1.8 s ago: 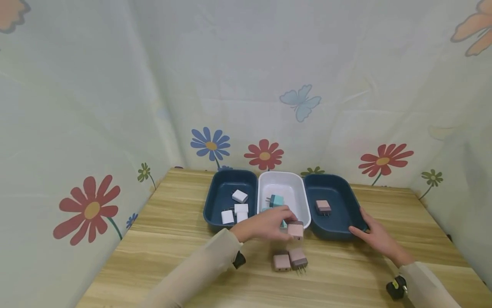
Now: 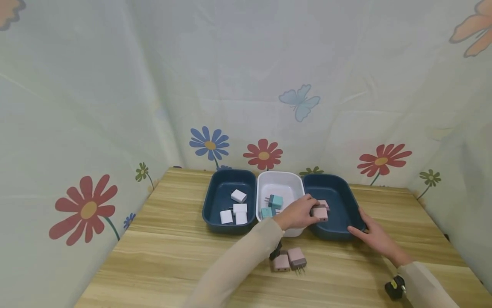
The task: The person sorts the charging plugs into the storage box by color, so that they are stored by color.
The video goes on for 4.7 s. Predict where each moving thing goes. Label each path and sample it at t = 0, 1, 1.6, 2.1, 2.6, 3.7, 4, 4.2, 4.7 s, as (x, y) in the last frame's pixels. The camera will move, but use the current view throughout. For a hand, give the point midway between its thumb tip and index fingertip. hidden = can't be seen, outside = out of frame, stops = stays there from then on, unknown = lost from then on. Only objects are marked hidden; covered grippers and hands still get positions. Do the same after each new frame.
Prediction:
pink charging plug: (281, 263) (281, 263) (281, 263) (281, 263) (282, 262) (283, 251) (292, 242) (299, 237) (311, 225)
left hand: (313, 211) (294, 215) (283, 244) (279, 260) (277, 259) (280, 247) (289, 239) (296, 233) (307, 221)

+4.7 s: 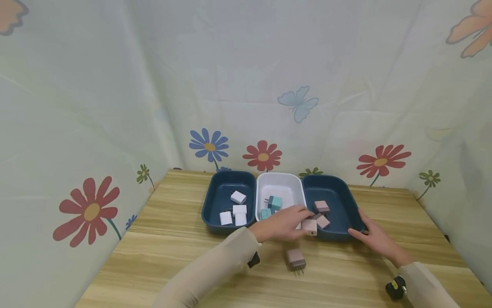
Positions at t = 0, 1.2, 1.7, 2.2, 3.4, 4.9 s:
pink charging plug: (309, 227) (323, 212) (327, 212) (334, 218) (343, 222) (343, 222)
left hand: (305, 222) (318, 209) (322, 209) (323, 205) (304, 231) (291, 259)

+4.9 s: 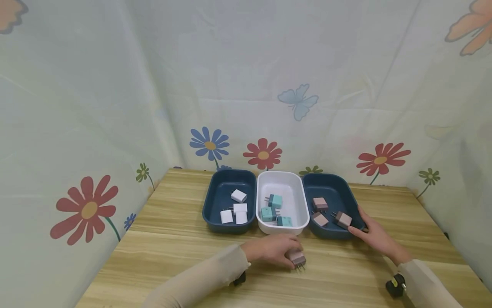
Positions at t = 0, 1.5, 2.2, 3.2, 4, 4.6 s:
pink charging plug: (297, 258) (309, 243) (320, 217) (327, 218) (331, 220) (332, 226)
left hand: (292, 257) (302, 240) (313, 216) (321, 215) (323, 220) (312, 216)

